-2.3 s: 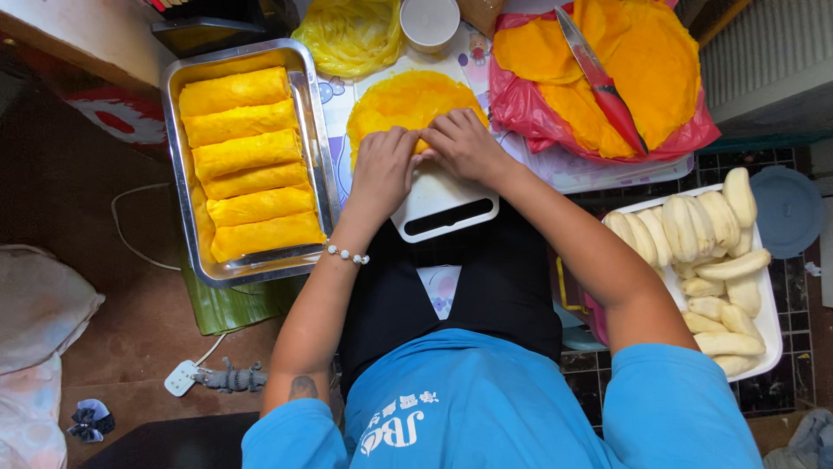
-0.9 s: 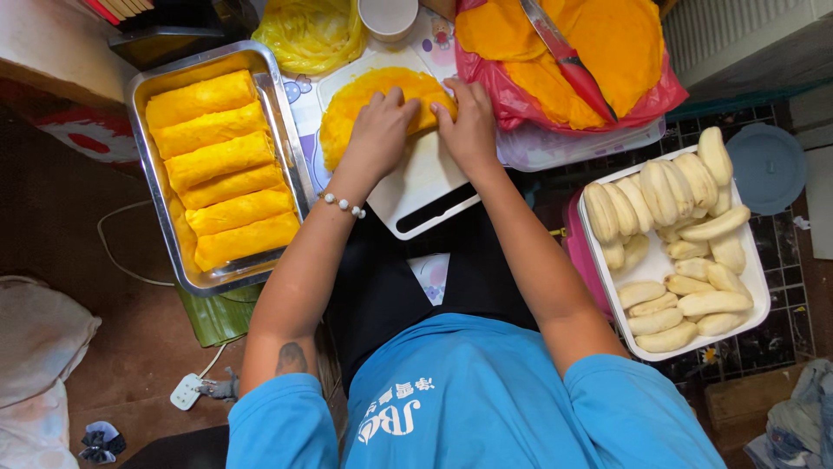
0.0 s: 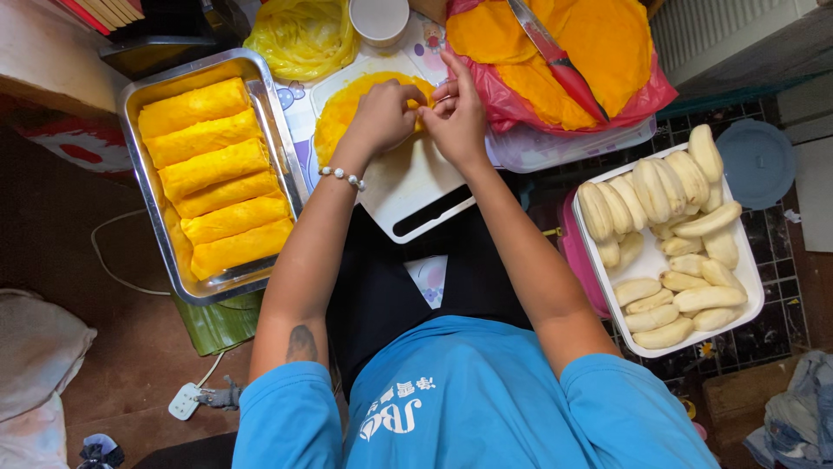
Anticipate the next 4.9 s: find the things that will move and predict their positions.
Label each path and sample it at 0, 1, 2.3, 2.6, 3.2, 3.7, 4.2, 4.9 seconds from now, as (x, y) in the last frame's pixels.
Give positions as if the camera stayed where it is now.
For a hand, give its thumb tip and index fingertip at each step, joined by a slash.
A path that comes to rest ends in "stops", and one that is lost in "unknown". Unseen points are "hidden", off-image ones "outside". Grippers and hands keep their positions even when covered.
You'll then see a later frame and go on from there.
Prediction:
yellow spring roll wrapper with filling: (370, 111) (365, 116) (360, 128) stops
left hand: (414, 112)/(420, 102) (410, 108)/(410, 78) (319, 180)/(320, 153) (332, 180)/(328, 166) (320, 179)/(322, 175) (330, 165)/(271, 143) (327, 164)/(294, 153) (369, 165)/(354, 129)
right hand: (420, 114)/(444, 58) (427, 120)/(428, 84) (392, 170)/(356, 135) (369, 198)/(352, 152) (362, 192)/(329, 154) (355, 194)/(330, 157) (354, 192)/(329, 157) (390, 170)/(376, 120)

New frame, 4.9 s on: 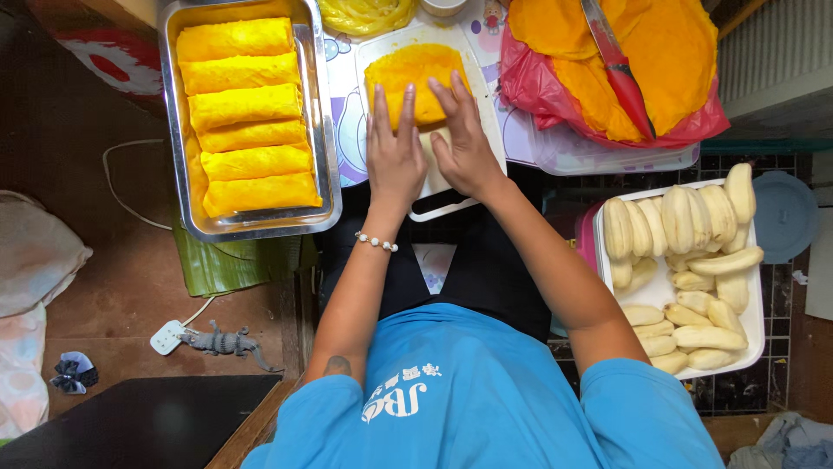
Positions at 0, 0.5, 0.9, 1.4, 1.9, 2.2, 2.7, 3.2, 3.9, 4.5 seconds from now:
left hand: (414, 130)/(408, 88) (458, 145)/(465, 92) (474, 149)/(463, 95) (475, 149)/(463, 95) (474, 153)/(462, 98) (470, 156)/(449, 110) (474, 153)/(449, 104) (477, 149)/(465, 95) (476, 149)/(459, 106) (477, 148)/(465, 95)
right hand: (434, 139)/(435, 83) (457, 146)/(491, 94) (484, 105)/(502, 62) (488, 47)/(481, 5) (432, 28)/outside (381, 102)/(362, 45) (377, 121)/(360, 50) outside (416, 77)/(404, 22) (460, 3)/outside

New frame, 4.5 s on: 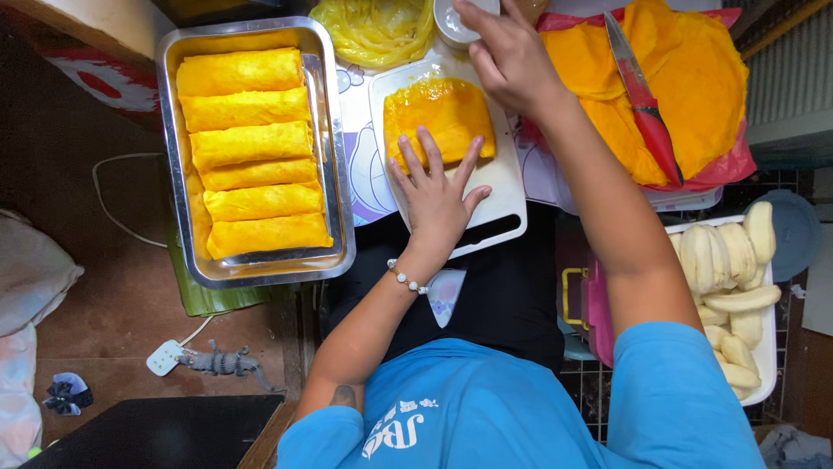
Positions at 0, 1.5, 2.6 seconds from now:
left hand: (490, 188)/(480, 137) (400, 168)/(414, 126) (403, 161)/(387, 116)
right hand: (479, 48)/(463, 8) (488, 174)/(477, 130) (477, 144)/(464, 121)

